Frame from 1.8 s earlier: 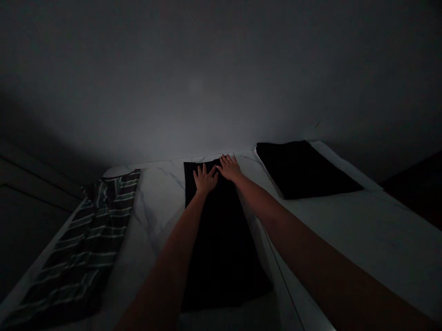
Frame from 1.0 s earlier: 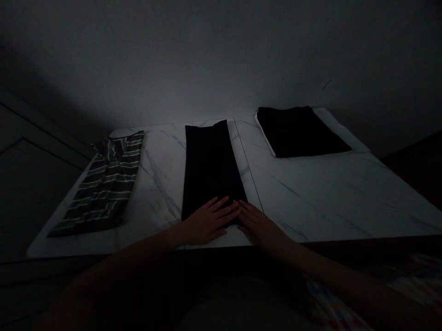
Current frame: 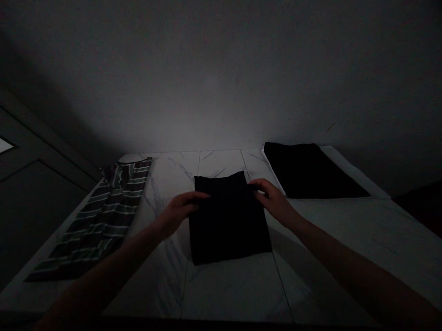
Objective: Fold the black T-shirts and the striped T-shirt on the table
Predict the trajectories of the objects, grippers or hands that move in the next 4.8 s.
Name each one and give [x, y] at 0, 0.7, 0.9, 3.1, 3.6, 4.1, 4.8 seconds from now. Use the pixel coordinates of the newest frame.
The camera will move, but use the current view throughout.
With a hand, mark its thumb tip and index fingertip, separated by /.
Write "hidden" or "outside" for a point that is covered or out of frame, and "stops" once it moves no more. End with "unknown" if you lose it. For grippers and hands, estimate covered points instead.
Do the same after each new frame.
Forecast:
black T-shirt: [227, 218] [226, 205] [341, 182] stops
striped T-shirt: [102, 216] [102, 216] [102, 216] [102, 216] [102, 216] [110, 228] [209, 263]
left hand: [197, 210]/[210, 199] [217, 187]/[218, 177] [223, 194]/[226, 183] [306, 176]/[293, 158] [194, 186]/[192, 178] [167, 219]/[170, 214] [204, 195]/[205, 190]
right hand: [253, 193]/[246, 186] [230, 181]/[226, 174] [228, 186]/[228, 176] unknown

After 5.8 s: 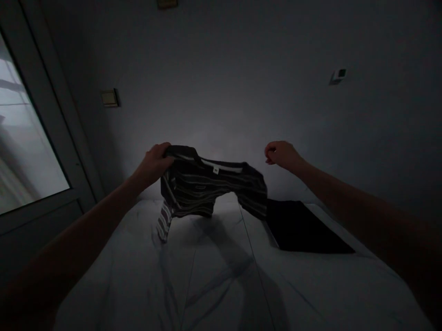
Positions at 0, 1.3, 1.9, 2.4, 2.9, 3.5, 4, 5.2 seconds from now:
striped T-shirt: [207, 187] [189, 228] [206, 191] [218, 183] [220, 264] [210, 260] [216, 248] [216, 248]
left hand: [171, 161]/[176, 157] [187, 151]/[172, 149] [165, 140]/[158, 140] [178, 148]/[176, 148] [137, 199]/[137, 197] [188, 208]/[190, 208] [207, 213]/[207, 206] [158, 277]/[163, 265]
right hand: [263, 154]/[262, 158] [210, 198]/[207, 196] [246, 155]/[242, 156] [275, 150]/[268, 151] [290, 188]/[293, 192] [238, 209]/[239, 211] [216, 216]/[216, 209] [259, 325]/[247, 298]

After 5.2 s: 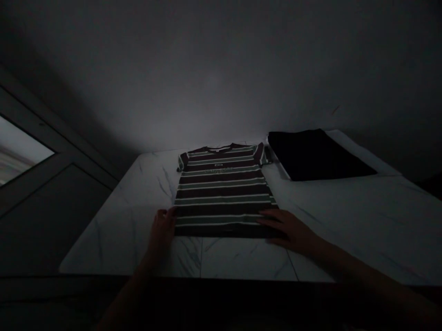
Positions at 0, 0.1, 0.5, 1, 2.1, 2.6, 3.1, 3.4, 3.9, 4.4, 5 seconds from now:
striped T-shirt: [222, 188] [223, 187] [223, 190] [218, 190] [218, 190] [218, 190] [223, 195] [217, 191] [220, 187] [225, 191] [228, 195]
left hand: [173, 216]/[175, 207] [172, 219]/[175, 211] [168, 223]/[174, 220] [231, 187]/[234, 176] [273, 166]/[261, 156] [276, 168]/[272, 159] [203, 155]/[206, 151] [180, 164]/[176, 162] [184, 161]/[181, 156] [178, 164]/[171, 161] [186, 167]/[186, 160]
right hand: [268, 238]/[257, 222] [277, 233]/[267, 225] [295, 232]/[284, 230] [235, 204]/[233, 189] [263, 146]/[263, 147] [253, 151]/[250, 149] [227, 153]/[226, 151] [190, 158]/[190, 157] [191, 163]/[189, 158] [185, 165]/[186, 158] [187, 164]/[186, 157]

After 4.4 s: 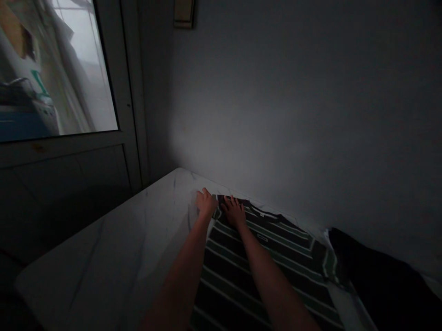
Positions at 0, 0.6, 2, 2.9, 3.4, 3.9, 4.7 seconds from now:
striped T-shirt: [257, 271] [255, 276] [255, 276] [255, 280] [289, 305] [291, 299] [288, 303]
left hand: [217, 201]/[210, 193] [228, 214]/[230, 204] [206, 310]/[212, 281] [215, 258]/[212, 252] outside/[252, 315] outside [257, 300]/[256, 265]
right hand: [222, 205]/[225, 197] [225, 206]/[226, 196] [246, 229]/[241, 226] [226, 192]/[225, 191] unknown

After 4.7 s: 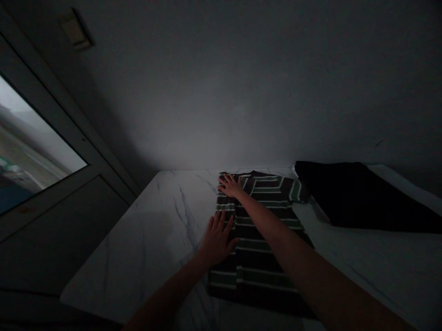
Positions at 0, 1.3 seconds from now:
left hand: [238, 239]/[234, 217] [237, 179]/[236, 180]
right hand: [218, 186]/[219, 178] [315, 276]/[310, 253]

